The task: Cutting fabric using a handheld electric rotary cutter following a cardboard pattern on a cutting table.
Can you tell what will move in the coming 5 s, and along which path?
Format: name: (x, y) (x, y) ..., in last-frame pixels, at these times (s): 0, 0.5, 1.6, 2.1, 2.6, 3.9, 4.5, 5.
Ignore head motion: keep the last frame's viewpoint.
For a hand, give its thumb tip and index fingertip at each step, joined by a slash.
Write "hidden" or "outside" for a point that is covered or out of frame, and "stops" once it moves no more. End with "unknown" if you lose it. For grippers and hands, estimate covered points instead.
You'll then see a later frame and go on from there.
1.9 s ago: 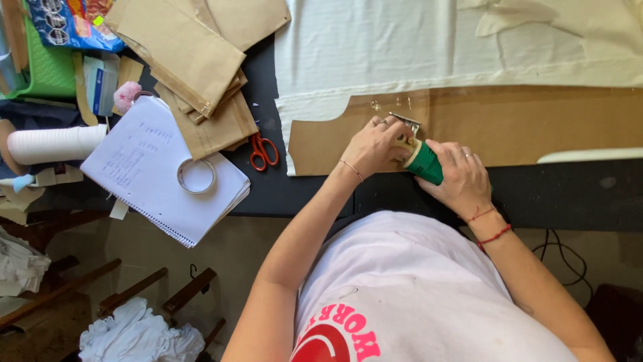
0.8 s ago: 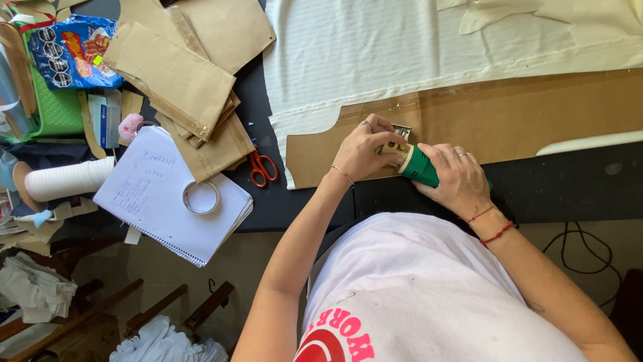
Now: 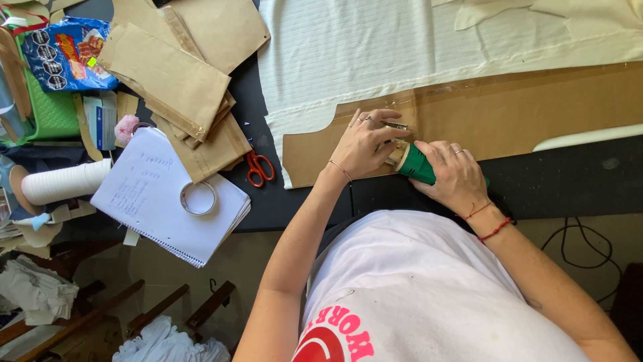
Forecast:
left hand: (400, 148)/(404, 139) (400, 144)/(411, 129) (403, 144)/(406, 128) (407, 144)/(402, 117) (407, 140)/(403, 127) (407, 142)/(399, 119) (399, 143)/(411, 120) (397, 147)/(413, 124)

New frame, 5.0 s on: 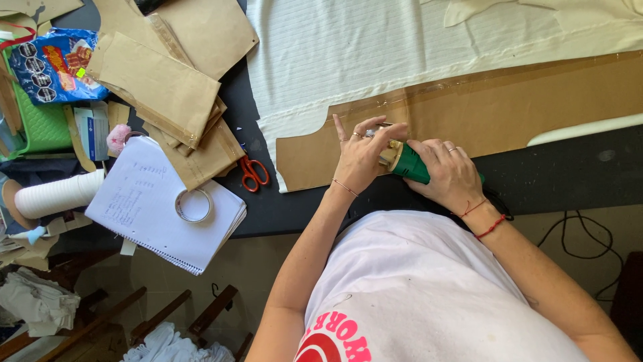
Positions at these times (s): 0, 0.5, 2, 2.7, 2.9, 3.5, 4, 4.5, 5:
green electric rotary cutter: (411, 163) (411, 163) (395, 155) (399, 158) (402, 159) (409, 169) (412, 172) (408, 172) (408, 167)
left hand: (391, 147)/(405, 123) (390, 138)/(393, 130) (354, 126)/(351, 114) (386, 137)/(383, 122) (391, 143)/(387, 127) (389, 164)/(384, 130) (391, 163)/(384, 127) (387, 163)/(378, 118) (392, 167)/(379, 117)
right hand: (407, 180)/(410, 141) (407, 180)/(410, 142) (401, 173)/(404, 137) (399, 169)/(404, 139) (398, 177)/(401, 139) (394, 146)/(392, 144) (391, 147)/(404, 148) (391, 148)/(391, 147) (397, 140)/(396, 142)

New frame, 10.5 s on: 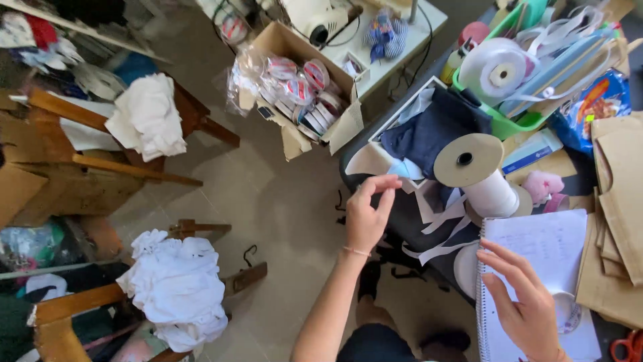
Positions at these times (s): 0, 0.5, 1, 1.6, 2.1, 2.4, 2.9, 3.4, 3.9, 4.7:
oil bottle with black nozzle: (453, 64) (453, 64) (539, 48) outside outside outside outside outside outside outside
left hand: (392, 191)/(398, 183) (442, 68)/(452, 53) (515, 1)/outside outside outside outside outside outside outside outside
right hand: (488, 281)/(480, 262) (473, 266)/(470, 247) (496, 327)/(507, 300) (583, 300)/(573, 274) outside outside outside outside outside outside

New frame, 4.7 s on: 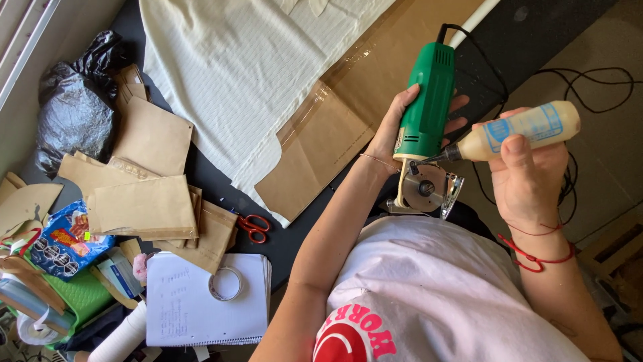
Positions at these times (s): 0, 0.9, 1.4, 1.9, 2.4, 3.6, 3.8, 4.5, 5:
green electric rotary cutter: (426, 126) (422, 125) (422, 131) (425, 136) (401, 160) (401, 150) (401, 148) (406, 165) (404, 134)
oil bottle with black nozzle: (515, 132) (504, 136) (539, 124) (574, 113) (392, 85) (156, 231) (135, 244) stops
left hand: (417, 87)/(456, 91) (413, 89)/(453, 94) (414, 91)/(460, 96) (418, 95)/(469, 106) (390, 116)/(426, 115) (344, 124)/(372, 124) (360, 125)/(389, 126) (396, 132)/(440, 160) (424, 160)/(403, 132)
right hand: (514, 139)/(507, 118) (494, 146)/(498, 124) (560, 121)/(524, 113) (606, 109)/(547, 97) (359, 93)/(345, 83) (100, 271)/(95, 286) (110, 252)/(103, 257) (464, 168)/(425, 140) (446, 164)/(443, 123)

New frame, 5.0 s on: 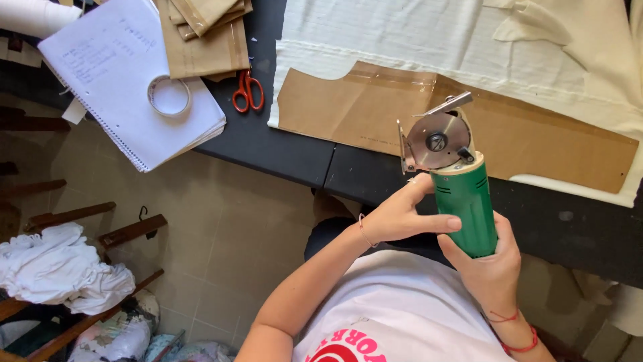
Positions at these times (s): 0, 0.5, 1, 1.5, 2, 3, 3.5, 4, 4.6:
green electric rotary cutter: (459, 189) (450, 201) (410, 205) (293, 223) (181, 216) (253, 198) hidden hidden (253, 193)
white spiral notebook: (131, 80) (131, 80) (131, 80) (131, 80) (131, 80) (153, 106) (152, 103) (145, 99) (145, 99)
left hand: (457, 222)/(460, 187) (455, 223)/(455, 205) (414, 234)/(410, 216) (282, 253)/(290, 229) (134, 251)/(167, 228) (136, 168)/(154, 167) (137, 174)/(157, 170) (137, 209)/(162, 202) (170, 212)/(186, 207)
right hand: (444, 237)/(476, 214) (446, 249)/(450, 212) (421, 243)/(398, 228) (317, 251)/(307, 238) (206, 236)/(208, 205) (246, 210)/(251, 185) unknown

